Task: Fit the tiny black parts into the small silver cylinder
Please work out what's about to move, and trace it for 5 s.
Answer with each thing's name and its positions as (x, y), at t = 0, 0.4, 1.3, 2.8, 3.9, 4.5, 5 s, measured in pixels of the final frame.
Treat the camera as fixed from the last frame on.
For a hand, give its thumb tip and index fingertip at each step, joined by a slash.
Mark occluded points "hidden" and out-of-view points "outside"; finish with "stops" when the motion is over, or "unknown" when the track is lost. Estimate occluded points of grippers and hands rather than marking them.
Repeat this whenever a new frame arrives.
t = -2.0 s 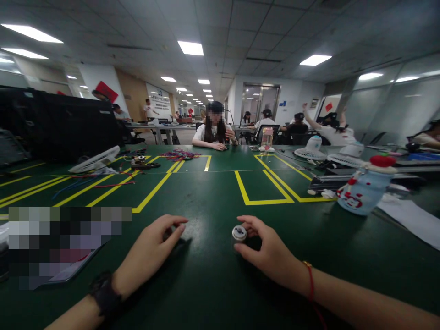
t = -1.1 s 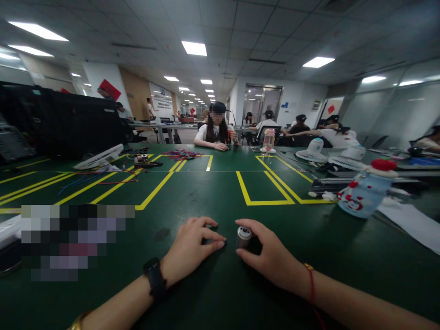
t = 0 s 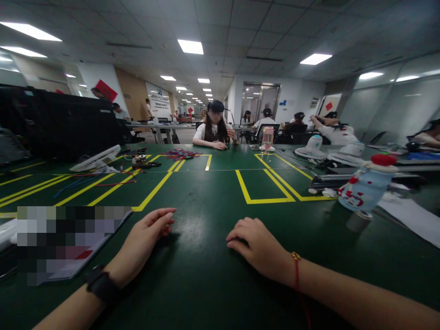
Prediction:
small silver cylinder: (358, 222) (358, 222) (358, 222) (254, 239) (358, 224) stops
left hand: (175, 214)/(177, 209) (179, 214)/(180, 210) (177, 215)/(180, 212) (236, 253)/(239, 250) (190, 227)/(193, 228) stops
right hand: (229, 243)/(228, 243) (358, 210)/(360, 209) (364, 214)/(364, 207) (255, 252)/(252, 225) (260, 231)/(259, 230) (360, 212)/(366, 216) (363, 212)/(368, 214)

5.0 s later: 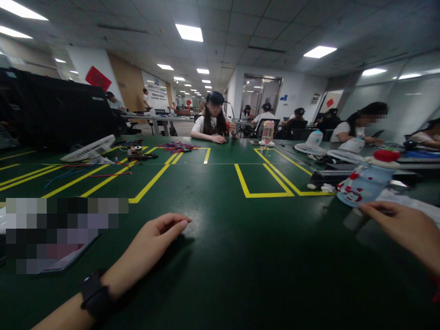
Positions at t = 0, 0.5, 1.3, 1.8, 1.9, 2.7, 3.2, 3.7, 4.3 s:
small silver cylinder: (355, 219) (356, 219) (238, 236) (240, 237) (243, 238) (351, 218) stops
tiny black part: hidden hidden (238, 230) (238, 218) (230, 225) (231, 248) hidden hidden hidden
left hand: (190, 220)/(192, 222) (189, 221)/(192, 223) (230, 228)/(234, 225) (234, 221)/(239, 223) (229, 227)/(234, 227) (184, 218)/(185, 208) (183, 217)/(184, 210) stops
right hand: (362, 208)/(366, 210) (359, 215)/(362, 202) (238, 254)/(239, 215) (241, 254)/(238, 221) (244, 253)/(239, 226) (342, 217)/(348, 205) (232, 245)/(228, 247) (351, 205)/(352, 207) (356, 208)/(355, 207)

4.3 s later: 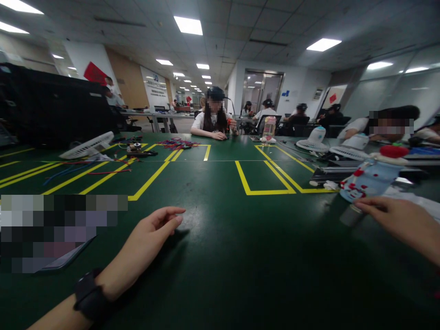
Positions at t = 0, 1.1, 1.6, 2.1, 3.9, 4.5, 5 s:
small silver cylinder: (351, 215) (238, 238) (258, 231) (375, 216) (375, 221) (244, 245) (241, 243)
left hand: (184, 215)/(186, 211) (236, 222)/(243, 227) (226, 244)/(230, 226) (173, 210)/(174, 200) (179, 215)/(181, 222) (177, 216)/(179, 221) (241, 229)/(247, 237)
right hand: (360, 206)/(359, 205) (240, 257)/(237, 217) (257, 245)/(254, 216) (356, 216)/(383, 197) (383, 211)/(384, 210) (249, 257)/(234, 225) (239, 262)/(239, 215)

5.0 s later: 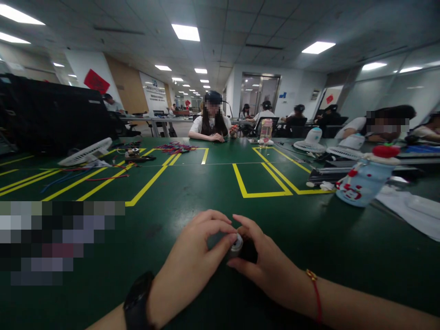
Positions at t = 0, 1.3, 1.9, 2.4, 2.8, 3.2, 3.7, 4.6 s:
small silver cylinder: (235, 246) (360, 222) (360, 222) (352, 219) (228, 249) (230, 244) (232, 246) (329, 219)
left hand: (234, 232)/(240, 240) (181, 227)/(185, 226) (183, 228)/(186, 230) (184, 229)/(186, 231) (185, 232)/(187, 236) (231, 234)/(237, 237) (232, 235)/(237, 241) (178, 227)/(181, 224)
right hand: (233, 265)/(234, 218) (246, 258)/(237, 227) (364, 203)/(370, 213) (354, 215)/(355, 207) (236, 253)/(223, 232) (229, 263)/(228, 223) (233, 262)/(229, 228) (322, 224)/(329, 207)

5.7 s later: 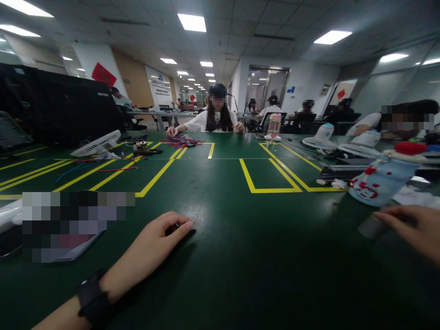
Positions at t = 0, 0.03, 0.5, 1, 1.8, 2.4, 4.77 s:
small silver cylinder: (373, 227) (373, 227) (373, 227) (373, 227) (244, 243) (247, 244) (373, 227)
tiny black part: hidden hidden hidden hidden (241, 236) (234, 225) hidden
left hand: (193, 224)/(195, 227) (193, 223)/(195, 227) (193, 223)/(194, 228) (193, 224)/(194, 228) (218, 229)/(222, 224) (232, 226)/(236, 232) (198, 221)/(204, 220)

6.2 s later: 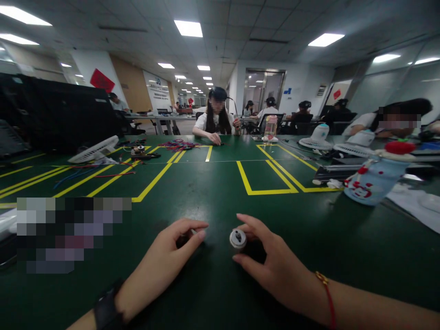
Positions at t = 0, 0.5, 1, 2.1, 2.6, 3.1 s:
small silver cylinder: (237, 242) (242, 242) (329, 215) (373, 225) stops
tiny black part: (238, 236) (230, 235) (226, 247) hidden hidden hidden
left hand: (207, 232)/(212, 227) (229, 237)/(234, 236) (198, 235)/(202, 221) (189, 228)/(192, 226) stops
right hand: (239, 258)/(235, 220) (243, 260)/(239, 225) (323, 220)/(327, 202) unknown

